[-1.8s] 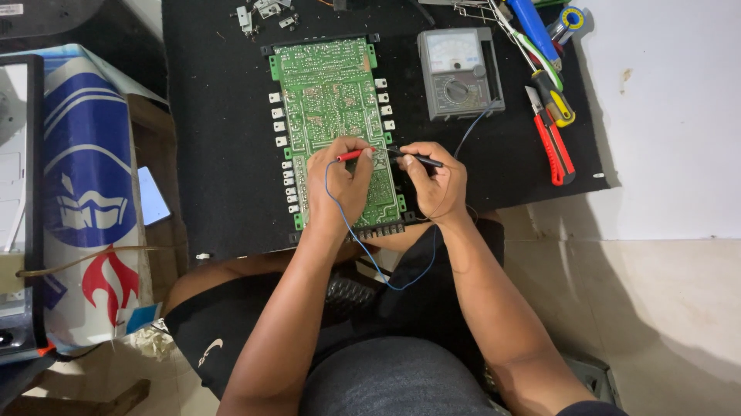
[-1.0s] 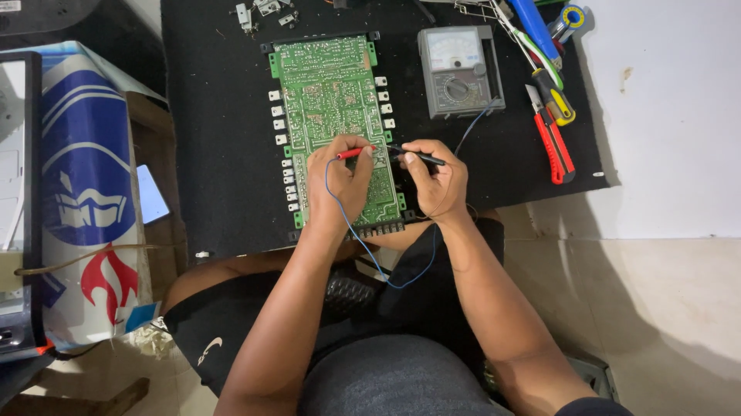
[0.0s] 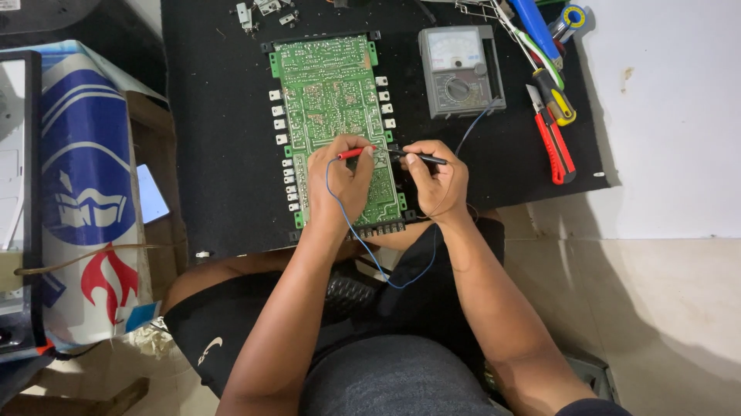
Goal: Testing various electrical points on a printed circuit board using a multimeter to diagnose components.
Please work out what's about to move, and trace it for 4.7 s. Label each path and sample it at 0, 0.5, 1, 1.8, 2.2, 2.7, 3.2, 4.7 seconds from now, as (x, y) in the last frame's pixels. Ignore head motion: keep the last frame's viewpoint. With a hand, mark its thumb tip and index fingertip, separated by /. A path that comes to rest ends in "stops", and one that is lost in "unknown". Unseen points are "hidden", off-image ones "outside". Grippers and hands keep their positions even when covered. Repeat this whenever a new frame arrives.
red multimeter probe: (353, 153) (354, 152) (344, 147) (250, 178) (258, 175) (264, 178) stops
left hand: (372, 152)/(368, 149) (371, 152)/(368, 150) (363, 147)/(362, 145) (264, 167)/(260, 165) (274, 167)/(271, 166) (279, 169)/(278, 166) stops

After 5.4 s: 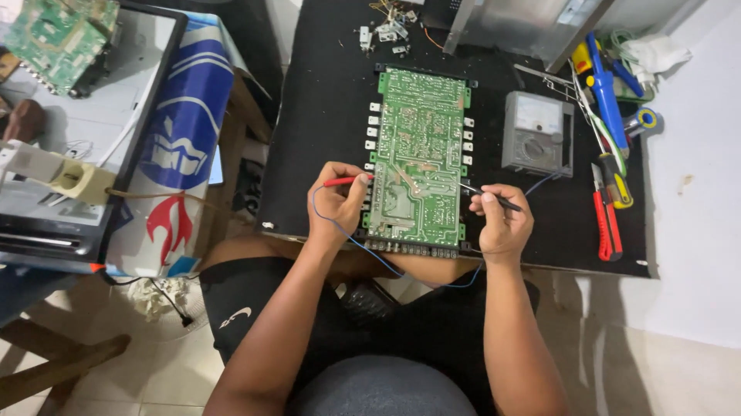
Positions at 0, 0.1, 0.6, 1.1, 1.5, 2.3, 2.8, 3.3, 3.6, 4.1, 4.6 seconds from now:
red multimeter probe: (345, 180) (345, 179) (346, 181) (348, 181) (361, 185) (357, 185) (356, 185) (355, 180) stops
black multimeter probe: (496, 199) (496, 199) (496, 199) (494, 202) (475, 209) (477, 207) (476, 206) (478, 203) (478, 203) (477, 203) (493, 196)
left hand: (363, 177)/(358, 176) (362, 176)/(358, 175) (365, 177)/(360, 176) (370, 176)/(365, 175) (386, 183)/(382, 177) (378, 182)/(376, 181) (377, 183)/(374, 181) (374, 176)/(374, 172) stops
right hand: (486, 193)/(483, 190) (486, 193)/(483, 191) (486, 193)/(482, 192) (484, 200)/(483, 196) (467, 207)/(465, 201) (471, 207)/(466, 203) (470, 205)/(465, 203) (473, 203)/(468, 200) (472, 202)/(467, 199) (471, 203)/(468, 199) (491, 193)/(483, 191)

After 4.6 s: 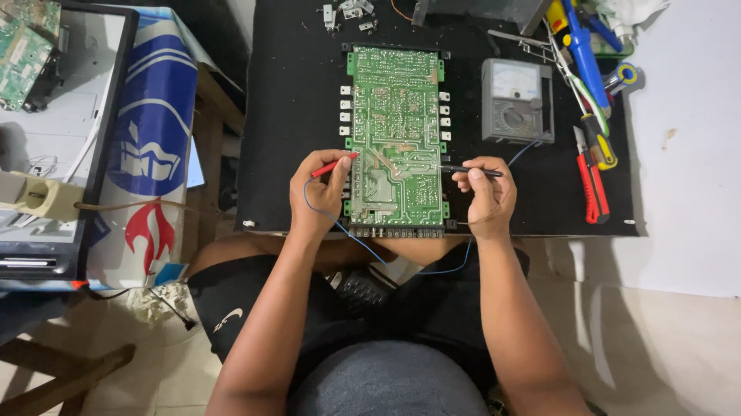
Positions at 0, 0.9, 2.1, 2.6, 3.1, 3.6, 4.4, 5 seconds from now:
black multimeter probe: (475, 171) (405, 182) (399, 180) (389, 171) (406, 172) (405, 176) stops
right hand: (472, 168)/(464, 167) (393, 178)/(389, 170) (390, 178)/(386, 172) (393, 184)/(386, 164) (396, 170)/(394, 166) (394, 174)/(392, 172) stops

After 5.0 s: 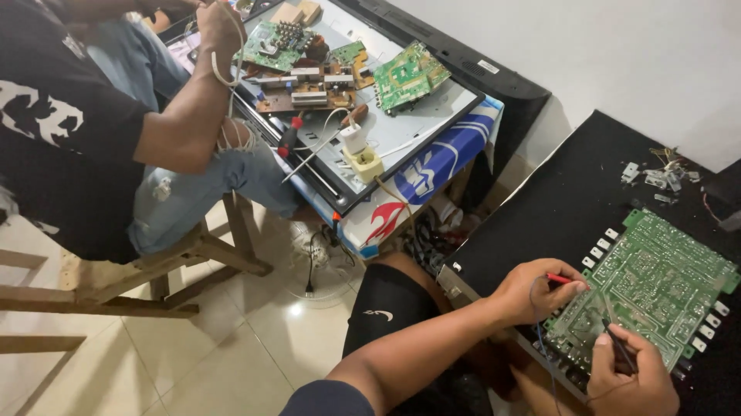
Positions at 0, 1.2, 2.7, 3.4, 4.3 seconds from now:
right hand: (612, 333)/(613, 331) (618, 333)/(623, 342) (620, 333)/(622, 335) (616, 331)/(617, 331) (615, 332)/(617, 330)

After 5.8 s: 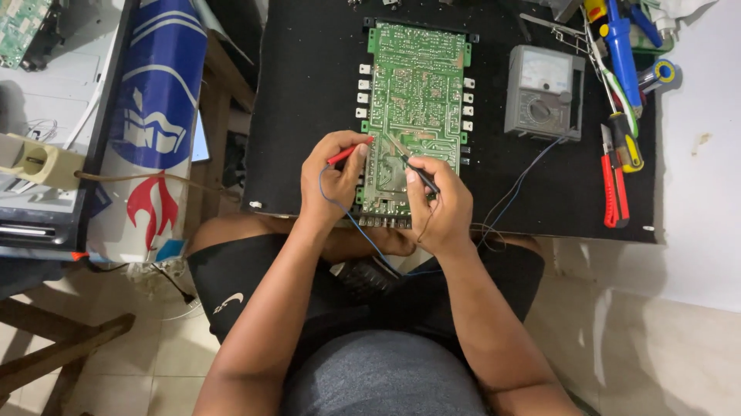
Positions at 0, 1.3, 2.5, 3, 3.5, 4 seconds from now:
right hand: (411, 171)/(408, 164) (405, 169)/(401, 158) (414, 156)/(411, 154) (411, 160)/(409, 156) (402, 169)/(398, 158) (406, 172)/(404, 160)

